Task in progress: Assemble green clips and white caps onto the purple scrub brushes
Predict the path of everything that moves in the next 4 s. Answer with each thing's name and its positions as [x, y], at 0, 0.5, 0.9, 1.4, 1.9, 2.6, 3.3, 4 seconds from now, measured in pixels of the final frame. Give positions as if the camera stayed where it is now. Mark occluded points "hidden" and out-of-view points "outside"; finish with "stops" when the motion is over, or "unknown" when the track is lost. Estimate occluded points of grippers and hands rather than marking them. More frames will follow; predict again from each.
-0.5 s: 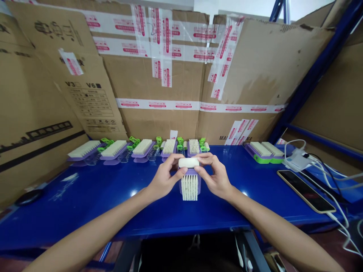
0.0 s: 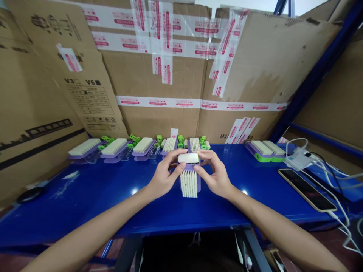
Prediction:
purple scrub brush with white bristles: [189, 177] [189, 178] [191, 186] [189, 178] stops

